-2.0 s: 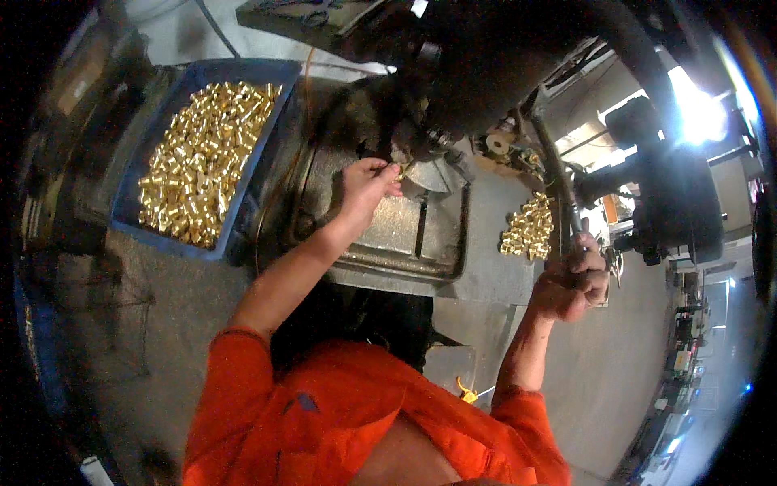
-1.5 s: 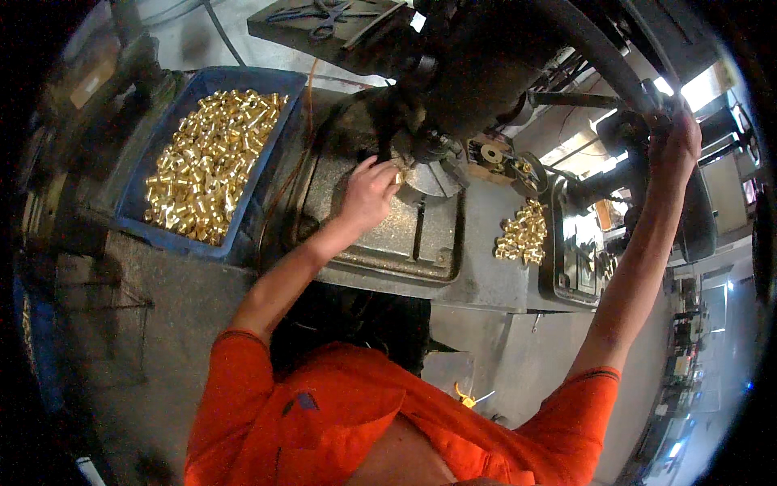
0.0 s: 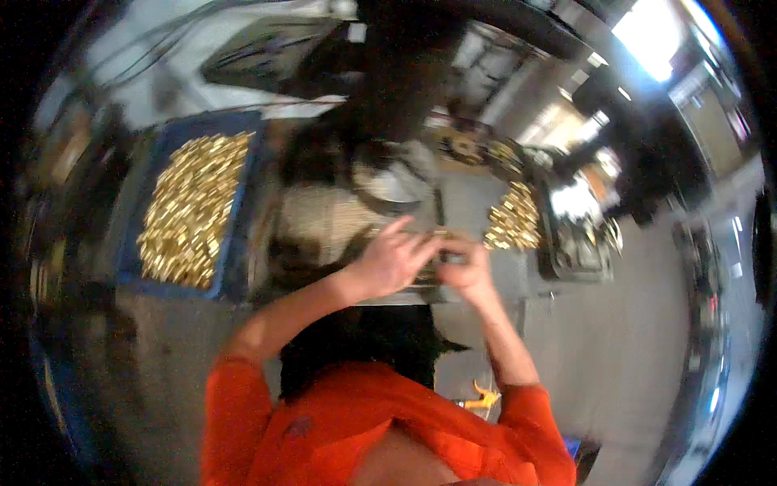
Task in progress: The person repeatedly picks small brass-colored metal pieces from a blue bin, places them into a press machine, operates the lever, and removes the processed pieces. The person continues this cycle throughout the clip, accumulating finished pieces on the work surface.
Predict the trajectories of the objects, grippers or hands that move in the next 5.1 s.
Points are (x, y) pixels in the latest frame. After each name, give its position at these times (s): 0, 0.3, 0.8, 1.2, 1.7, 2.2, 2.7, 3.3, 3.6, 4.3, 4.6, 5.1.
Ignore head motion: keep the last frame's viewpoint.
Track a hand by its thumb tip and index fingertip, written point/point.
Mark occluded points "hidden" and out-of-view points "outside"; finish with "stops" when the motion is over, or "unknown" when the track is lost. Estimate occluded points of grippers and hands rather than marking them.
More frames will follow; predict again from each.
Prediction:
dark metal press lever: hidden hidden hidden hidden (506, 52) (506, 52) (520, 55) (507, 163) (521, 131) (514, 159) (529, 155) (495, 57)
small brass fitting: (442, 237) (534, 208) hidden hidden hidden hidden hidden hidden hidden hidden hidden hidden
small brass fitting: hidden hidden hidden (234, 186) (375, 281) (363, 199) (372, 193) (372, 195) (368, 192) (371, 189) (371, 191) (428, 230)
left hand: (420, 262)/(435, 240) (263, 208)/(263, 191) (197, 186)/(192, 182) (227, 178)/(232, 174) (368, 268)/(379, 276) (361, 192)/(362, 193) (368, 185)/(364, 189) (369, 184)/(365, 186) (364, 184)/(358, 182) (371, 200)/(373, 187) (371, 200)/(373, 187) (417, 249)/(429, 236)
right hand: (445, 267)/(435, 243) (527, 209)/(531, 204) (524, 225)/(527, 214) (474, 274)/(461, 245) (405, 294)/(389, 293) (480, 249)/(455, 233) (558, 40)/(559, 30) (566, 258)/(558, 266) (624, 184)/(601, 183) (569, 255)/(566, 256) (585, 250)/(602, 221) (429, 266)/(422, 241)

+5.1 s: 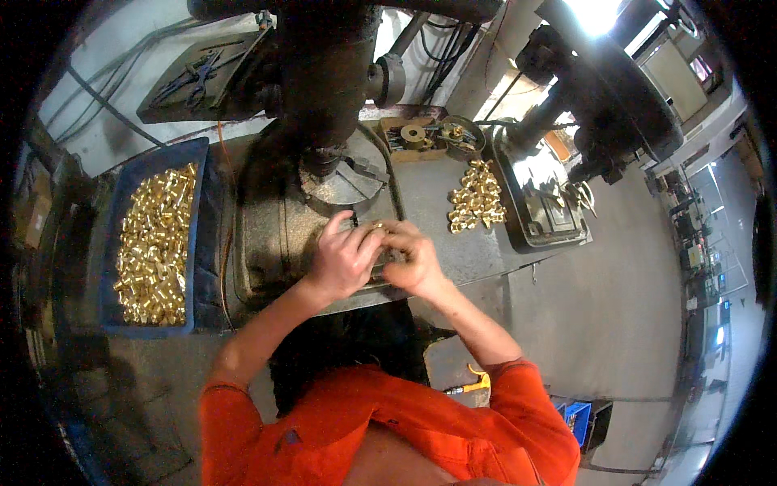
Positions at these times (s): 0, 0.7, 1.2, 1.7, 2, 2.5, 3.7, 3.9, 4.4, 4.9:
dark metal press lever: (412, 28) (412, 28) (412, 28) (412, 28) (412, 28) (412, 28) (412, 28) (412, 28) (464, 41) (434, 146)
small brass fitting: (379, 228) (494, 168) hidden hidden hidden hidden hidden hidden hidden hidden
small brass fitting: hidden hidden hidden hidden (248, 258) (343, 292) (319, 215) (317, 208) stops
left hand: (372, 250)/(380, 235) (153, 231)/(150, 225) (159, 240)/(160, 234) (159, 243)/(161, 237) (239, 266)/(243, 251) (332, 304)/(335, 290) (313, 206)/(310, 210) (312, 198)/(308, 202) (320, 191)/(314, 193) (316, 193)/(311, 196)
right hand: (388, 264)/(375, 240) (494, 176)/(495, 170) (493, 232)/(485, 217) (468, 255)/(457, 235) (396, 294)/(367, 289) (372, 304)/(357, 307) (458, 182)/(438, 174) (468, 102)/(450, 99) (552, 19)/(540, 6) (513, 229)/(515, 243)

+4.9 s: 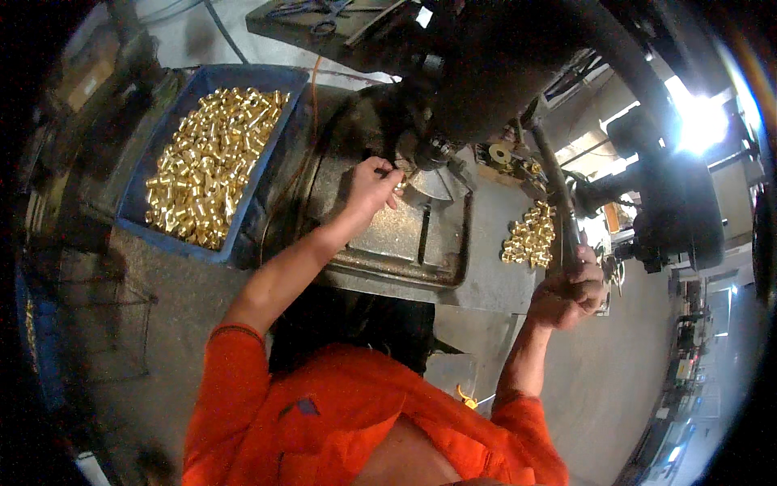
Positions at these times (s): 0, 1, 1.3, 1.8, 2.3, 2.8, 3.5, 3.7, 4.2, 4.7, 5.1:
dark metal press lever: (560, 186) (557, 188) (569, 81) (569, 81) (569, 81) (569, 81) (569, 81) (569, 81) (569, 81) (589, 141) (558, 187)
small brass fitting: (399, 183) (402, 179) (402, 193) (502, 214) (544, 209) hidden hidden hidden hidden hidden hidden
small brass fitting: hidden hidden hidden hidden hidden (241, 140) (401, 279) (394, 246) (399, 188) stops
left hand: (401, 173)/(393, 173) (403, 196)/(407, 183) (408, 201)/(414, 188) (433, 232)/(446, 212) (216, 144)/(216, 135) (249, 134)/(244, 139) (395, 269)/(404, 277) (393, 234)/(397, 238) (401, 174)/(396, 178) (401, 174)/(393, 175) (403, 173)/(394, 170)
right hand: (580, 280)/(574, 293) (581, 272)/(576, 286) (541, 263)/(560, 226) (498, 231)/(496, 210) (538, 212)/(544, 203) (521, 278)/(518, 254) (429, 295)/(417, 292) (442, 285)/(432, 280) (552, 204)/(539, 188) (670, 212)/(663, 198) (581, 274)/(573, 291)

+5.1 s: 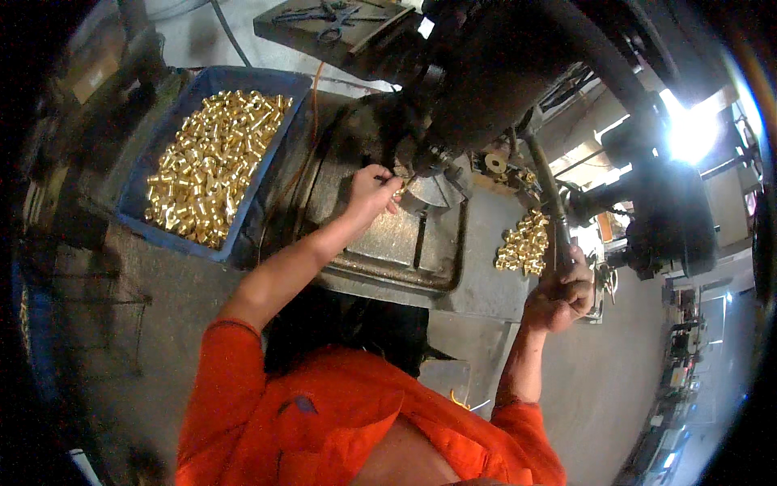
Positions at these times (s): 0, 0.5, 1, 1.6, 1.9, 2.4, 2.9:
dark metal press lever: (551, 194) (603, 121) (555, 196) (554, 83) hidden hidden hidden
small brass fitting: (398, 190) (406, 180) (405, 184) (454, 246) (518, 229) hidden hidden
left hand: (402, 180)/(393, 177) (404, 194)/(407, 181) (398, 199)/(404, 188) (439, 255)/(458, 239) (401, 229)/(416, 206) (198, 158)/(201, 139) (197, 165)/(188, 162)
right hand: (573, 279)/(565, 296) (674, 137)/(676, 134) (575, 281)/(568, 296) (437, 278)/(437, 249) (500, 242)/(504, 223) (519, 241)/(532, 231) (514, 275)/(513, 252)

